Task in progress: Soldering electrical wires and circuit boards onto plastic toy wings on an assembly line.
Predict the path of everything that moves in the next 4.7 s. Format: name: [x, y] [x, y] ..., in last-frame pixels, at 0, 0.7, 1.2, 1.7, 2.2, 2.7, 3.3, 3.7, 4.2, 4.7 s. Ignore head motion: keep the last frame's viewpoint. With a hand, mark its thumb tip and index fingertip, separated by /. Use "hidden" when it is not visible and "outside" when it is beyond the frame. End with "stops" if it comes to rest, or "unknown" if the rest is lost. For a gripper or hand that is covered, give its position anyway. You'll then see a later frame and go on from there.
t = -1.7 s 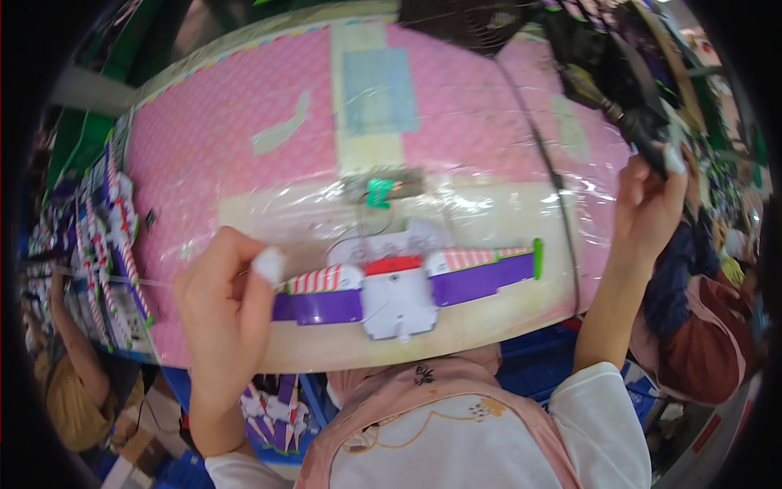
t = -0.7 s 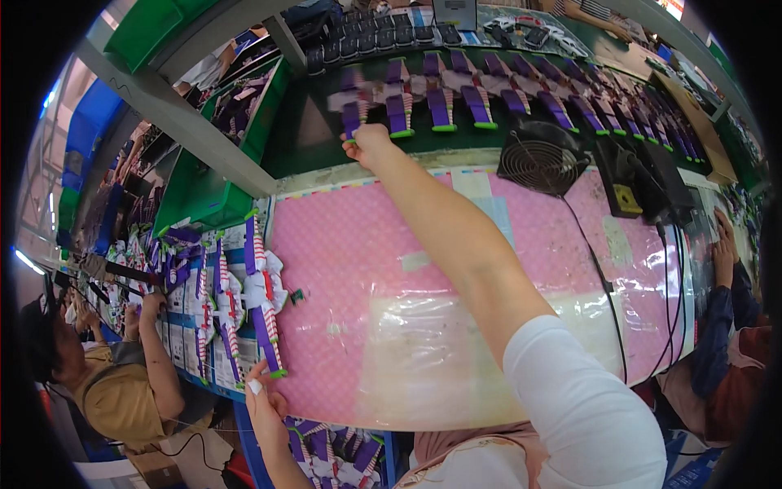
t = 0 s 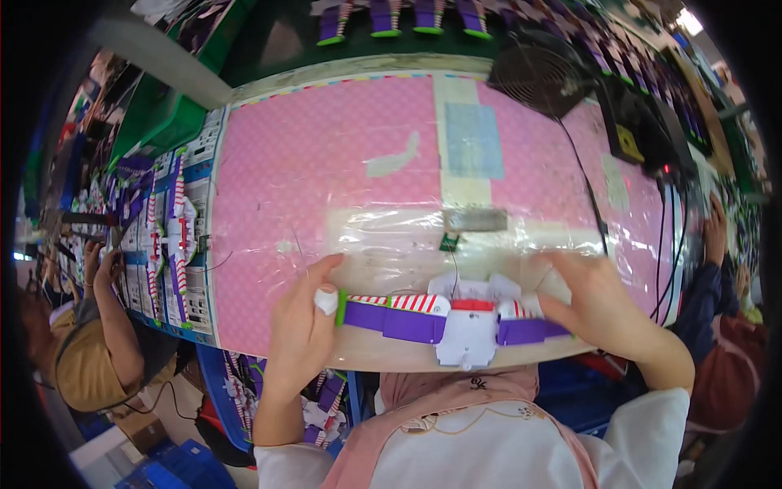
thin silver solder wire: [299, 254] [364, 260] [419, 265] [393, 285] [399, 285] [401, 287] [347, 304] [347, 294] [402, 259] [419, 266]
left hand: [334, 284]/[339, 274] [456, 255]/[447, 248] [465, 314]/[471, 292] [445, 303]/[437, 287] [455, 315]/[446, 299] [456, 319]/[453, 310] [455, 318]/[460, 295] [443, 306]/[452, 288] [453, 292]/[446, 278] [456, 299]/[452, 283]
right hand: [536, 312]/[531, 280] [476, 339]/[479, 333] [492, 304]/[487, 292] [482, 313]/[480, 302] [481, 305]/[472, 301] [480, 309]/[475, 309] [493, 305]/[486, 299] [528, 281]/[520, 295] [512, 303]/[510, 293] [493, 293]/[491, 282]

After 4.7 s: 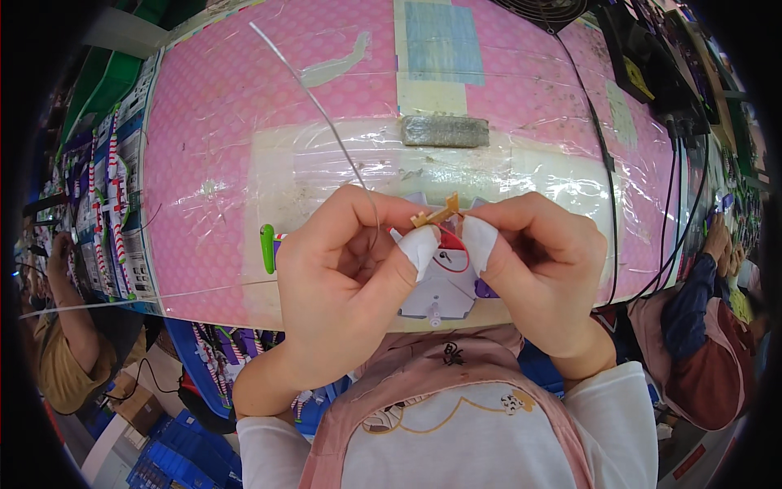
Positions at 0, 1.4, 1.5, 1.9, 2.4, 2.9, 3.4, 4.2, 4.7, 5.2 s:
thin silver solder wire: [364, 188] [368, 195] [367, 194] [362, 187] [388, 189] [385, 189] [422, 191] [384, 191] [473, 269] [470, 291]
left hand: [420, 237]/[414, 213] [422, 246]/[414, 225] [423, 243]/[415, 222] [421, 239]/[417, 218] [418, 247]/[417, 223] [403, 237]/[411, 214] [396, 228]/[420, 208] [416, 249]/[417, 225] [435, 245]/[450, 227] [440, 246]/[454, 218]
right hand: [475, 230]/[472, 215] [462, 237]/[466, 235] [463, 237]/[464, 235] [467, 230]/[463, 225] [477, 224]/[462, 218] [474, 224]/[469, 225] [479, 225]/[472, 221] [478, 220]/[458, 214] [482, 212]/[467, 211] [485, 207]/[473, 222]

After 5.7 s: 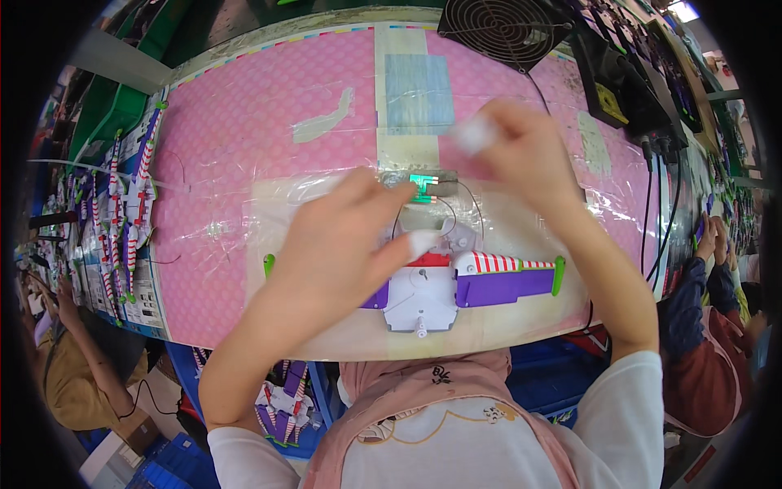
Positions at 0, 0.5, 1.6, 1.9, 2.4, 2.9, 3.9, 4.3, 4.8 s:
purple and white toy wing: [423, 284] [423, 284] [423, 284] [423, 284] [423, 284] [372, 218] hidden hidden hidden
purple and white toy wing: [141, 202] [141, 202] [141, 202] [141, 202] [141, 202] [141, 202] [205, 211] [326, 270] hidden
black soldering iron: [639, 122] [633, 149] [538, 205] [530, 209] [680, 121] [642, 128] stops
thin silver solder wire: [275, 202] [347, 258] [358, 252] [357, 255] [388, 214] [134, 347] hidden hidden hidden
left hand: [392, 223]/[395, 200] [337, 266]/[334, 255] [351, 261]/[347, 251] [350, 264]/[345, 250] [376, 203]/[367, 170] [141, 257]/[168, 244] [226, 208]/[220, 203] [303, 232]/[305, 219] [321, 177]/[328, 177]
right hand: [501, 128]/[499, 126] [669, 175]/[642, 153] [573, 189]/[558, 199] [564, 190]/[551, 203] [690, 121]/[686, 121] [492, 248]/[471, 245] [295, 232]/[292, 227] [473, 259]/[464, 228] [391, 239]/[392, 207]

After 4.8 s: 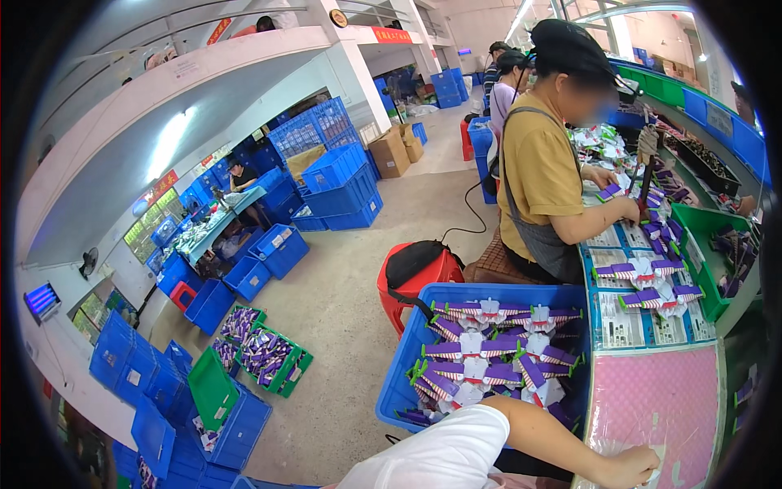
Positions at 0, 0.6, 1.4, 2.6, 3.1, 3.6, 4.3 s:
thin silver solder wire: hidden hidden hidden outside outside outside [644, 465]
left hand: [656, 475]/[650, 475] outside outside outside outside outside outside

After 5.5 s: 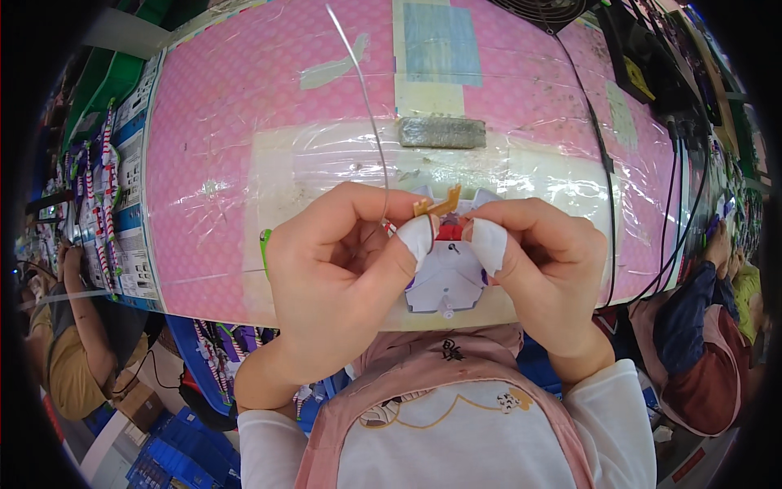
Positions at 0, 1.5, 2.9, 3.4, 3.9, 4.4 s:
black soldering iron: [666, 104] [666, 104] [666, 104] [666, 104] [666, 104] [627, 177]
thin silver solder wire: [386, 186] [334, 258] hidden hidden hidden [323, 215]
left hand: [418, 227]/[412, 203] [445, 258]/[466, 226] [441, 117]/[428, 94] [501, 139]/[490, 114] [274, 193]/[270, 190] [309, 218]/[304, 213]
right hand: [478, 235]/[473, 216] [493, 222]/[476, 220] unknown

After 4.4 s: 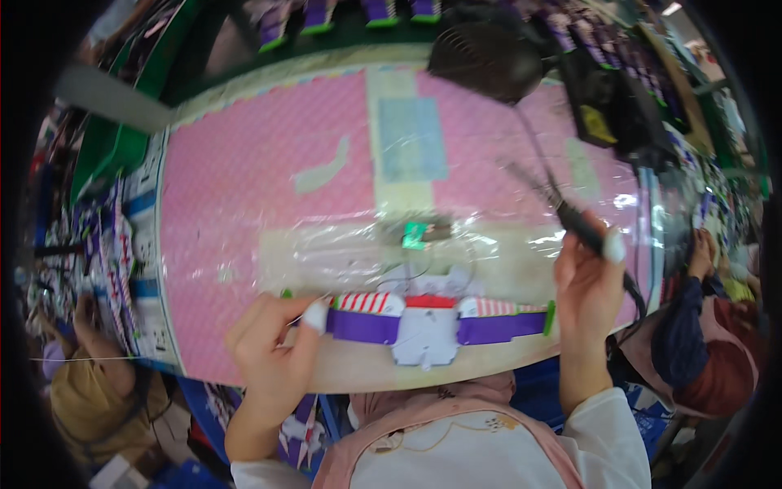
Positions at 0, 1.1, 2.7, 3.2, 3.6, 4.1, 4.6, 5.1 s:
purple and white toy wing: [428, 325] [428, 325] [415, 331] [229, 28] [251, 20] [251, 20] [251, 20] hidden
purple and white toy wing: [122, 251] [122, 251] [122, 251] [133, 252] [151, 261] [405, 318] [435, 331] [435, 331]
black soldering iron: [582, 227] [516, 249] [627, 129] stops
thin silver solder wire: [320, 306] [350, 293] [267, 278] [117, 352] [114, 343] [143, 323] [193, 291] [281, 244]
left hand: [310, 309]/[305, 305] [339, 311]/[337, 300] [273, 321]/[302, 312] [143, 306]/[126, 283] [164, 305]/[152, 283] [277, 313]/[280, 300] [311, 331]/[290, 294] [311, 292]/[300, 257]
right hand: [618, 229]/[584, 211] [547, 237]/[537, 256] [523, 330]/[510, 321] [228, 63]/[221, 66] [191, 181]/[215, 194] [422, 315]/[404, 277] [359, 327]/[346, 312] [443, 351]/[426, 338]

